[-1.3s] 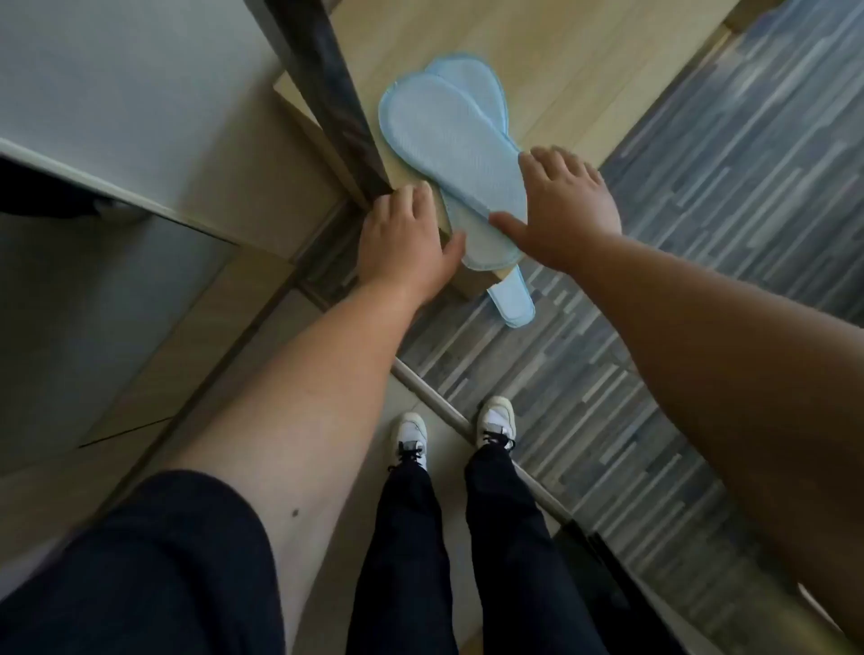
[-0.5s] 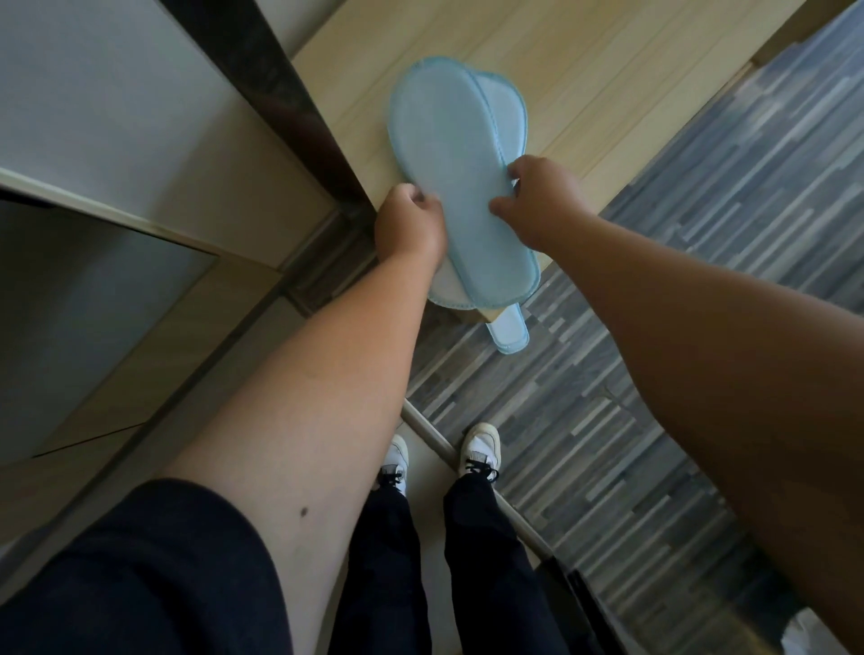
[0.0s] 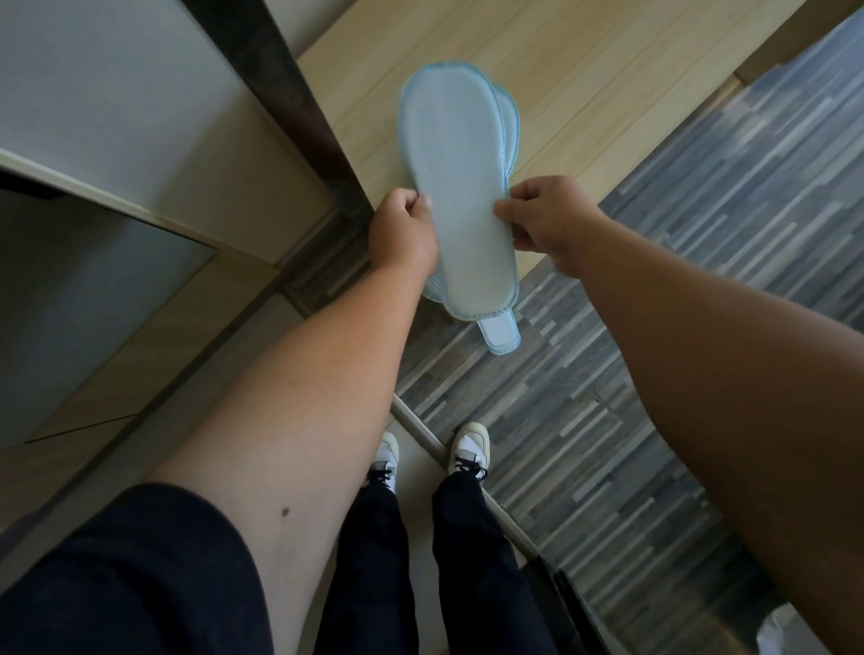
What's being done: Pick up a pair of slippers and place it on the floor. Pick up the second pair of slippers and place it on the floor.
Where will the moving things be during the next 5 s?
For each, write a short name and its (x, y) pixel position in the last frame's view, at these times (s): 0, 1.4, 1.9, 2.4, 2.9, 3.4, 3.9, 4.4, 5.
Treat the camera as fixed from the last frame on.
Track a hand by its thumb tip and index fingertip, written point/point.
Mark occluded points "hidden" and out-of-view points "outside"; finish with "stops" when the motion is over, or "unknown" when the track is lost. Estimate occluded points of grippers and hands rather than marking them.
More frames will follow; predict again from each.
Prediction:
blue slipper pair with white sole: (462, 193) (237, 385) (263, 385) (298, 347) (301, 342) (300, 342) (274, 342) stops
left hand: (422, 195)/(428, 205) (225, 400)/(227, 403) (251, 387)/(266, 392) (276, 350)/(284, 354) (277, 344)/(284, 348) (276, 345)/(282, 350) (265, 367)/(264, 376) (192, 424)/(158, 386) (283, 406)/(255, 346)
right hand: (496, 207)/(499, 208) (262, 370)/(266, 375) (280, 382)/(281, 377) (309, 328)/(314, 329) (306, 321)/(313, 322) (305, 321)/(313, 319) (298, 338)/(312, 336) (212, 396)/(222, 345) (339, 388)/(375, 331)

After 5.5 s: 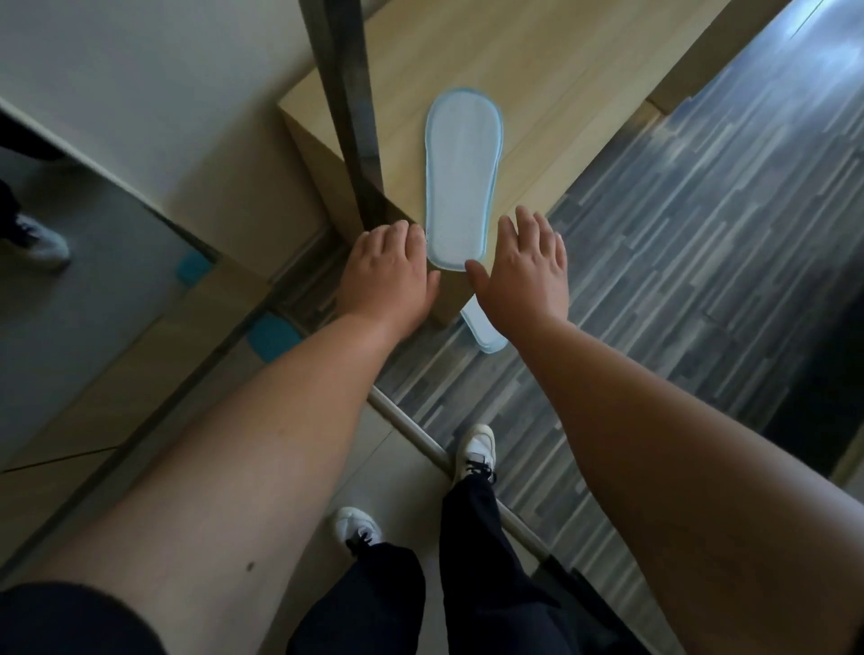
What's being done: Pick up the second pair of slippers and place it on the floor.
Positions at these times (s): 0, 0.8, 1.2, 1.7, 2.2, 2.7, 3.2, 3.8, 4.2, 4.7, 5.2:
blue slipper pair with white sole: (462, 178) (464, 178) (475, 194) (451, 267) (286, 372) (159, 453) (125, 432) (206, 445) (236, 418) (245, 412) (246, 411)
left hand: (432, 271)/(412, 227) (429, 161)/(412, 168) (440, 182)/(443, 200) (415, 267)/(421, 282) (242, 389)/(255, 402) (122, 478)/(134, 477) (137, 444)/(155, 435) (171, 455)/(187, 457) (208, 425)/(216, 432) (216, 419)/(221, 422) (217, 419)/(222, 423)
right hand: (473, 257)/(510, 214) (494, 175)/(496, 182) (501, 190)/(503, 195) (483, 257)/(478, 267) (309, 359)/(316, 366) (179, 439)/(186, 447) (154, 450)/(166, 444) (208, 420)/(208, 421) (233, 398)/(239, 399) (244, 390)/(249, 393) (244, 389)/(252, 388)

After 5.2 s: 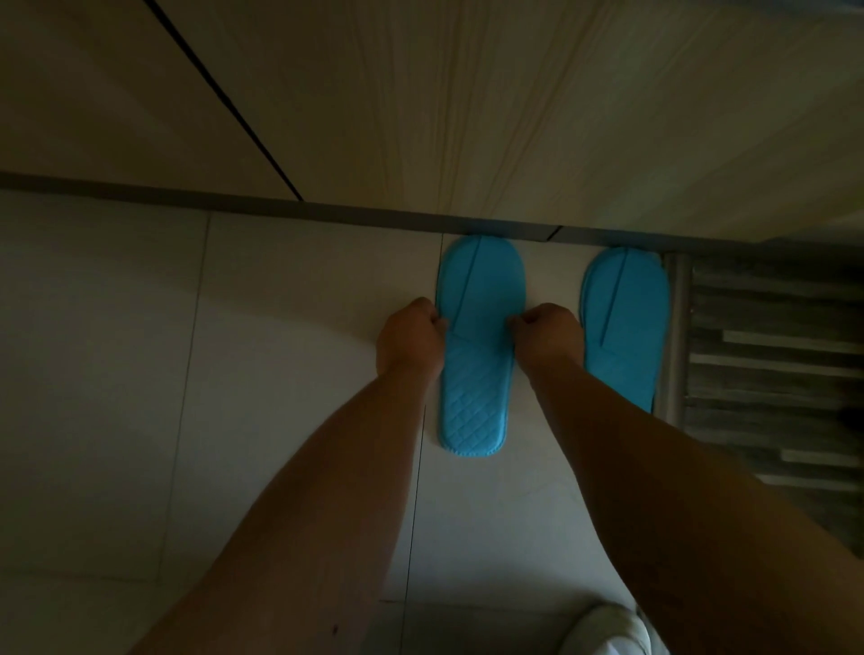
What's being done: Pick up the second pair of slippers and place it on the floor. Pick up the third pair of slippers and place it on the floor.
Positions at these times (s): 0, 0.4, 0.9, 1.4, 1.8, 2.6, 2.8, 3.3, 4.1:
left hand: (440, 313)/(435, 323) (437, 312)/(431, 319) (422, 441)/(389, 379) unknown
right hand: (513, 317)/(519, 325) (516, 317)/(524, 329) (533, 427)/(572, 364) unknown

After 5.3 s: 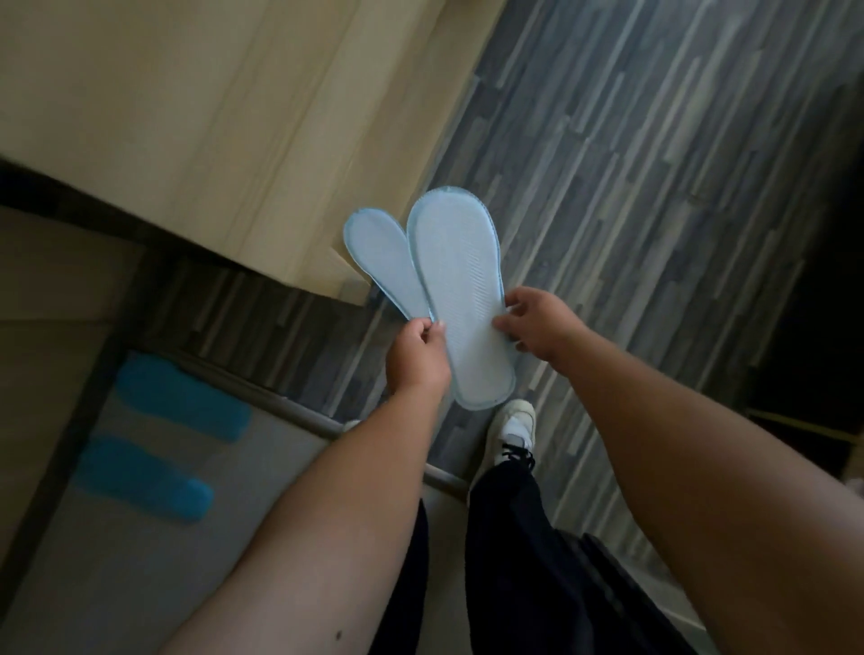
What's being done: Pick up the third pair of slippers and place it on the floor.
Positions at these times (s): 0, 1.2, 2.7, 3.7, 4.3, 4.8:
blue slipper pair with white sole: (463, 297) (154, 604) outside outside outside outside
left hand: (439, 320)/(442, 331) (122, 644)/(136, 632) outside outside outside outside
right hand: (493, 322)/(493, 312) (200, 602)/(200, 622) outside outside (63, 641)/(66, 650) (65, 638)/(73, 644)

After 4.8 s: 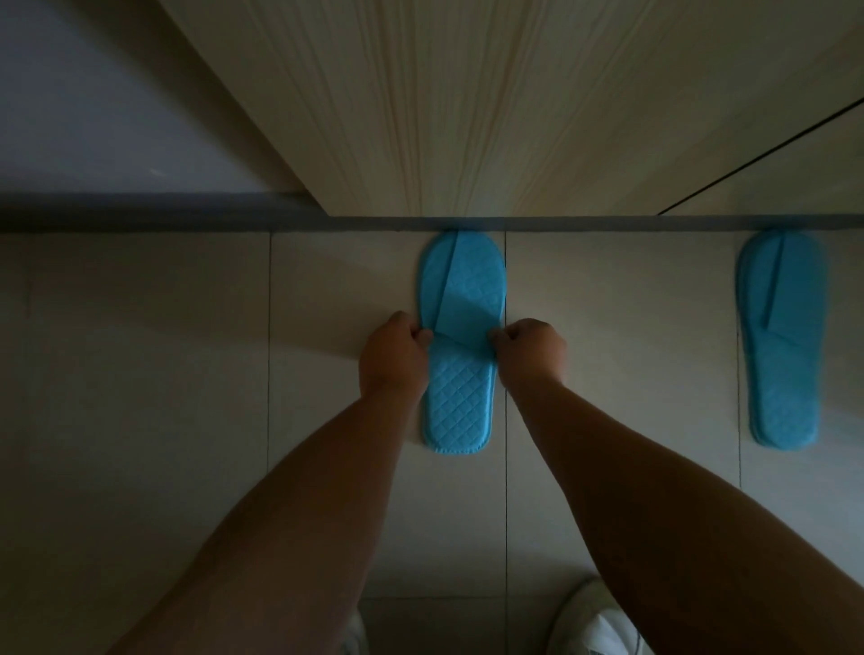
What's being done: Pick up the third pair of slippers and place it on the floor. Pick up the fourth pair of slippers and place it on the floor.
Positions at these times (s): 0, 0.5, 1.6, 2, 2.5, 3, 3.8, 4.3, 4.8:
blue slipper pair with white sole: (460, 342) (469, 324) stops
left hand: (423, 328)/(415, 334) (451, 441)/(418, 413) outside outside outside outside outside outside outside
right hand: (497, 330)/(494, 347) (586, 435)/(590, 422) outside outside outside outside outside outside outside

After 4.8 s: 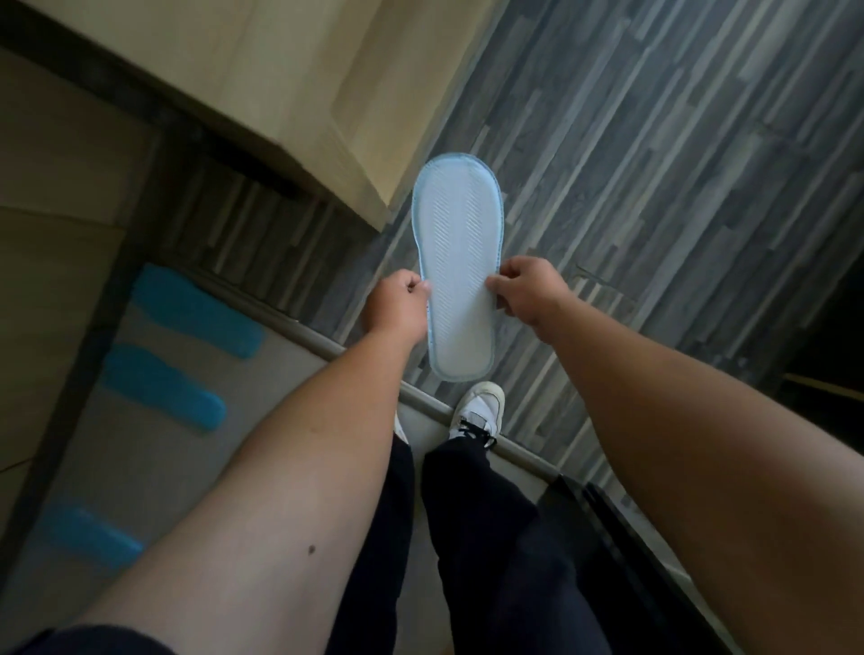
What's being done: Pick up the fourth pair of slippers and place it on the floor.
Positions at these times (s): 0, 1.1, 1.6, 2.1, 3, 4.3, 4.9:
blue slipper pair with white sole: (459, 267) (1, 575) outside outside outside (68, 605) (68, 601)
left hand: (426, 283)/(426, 293) outside/(16, 612) outside outside outside (47, 616)/(58, 610) (42, 616)/(53, 615)
right hand: (487, 280)/(490, 288) (47, 559)/(68, 552) outside outside outside (57, 595)/(65, 592) (61, 586)/(71, 580)

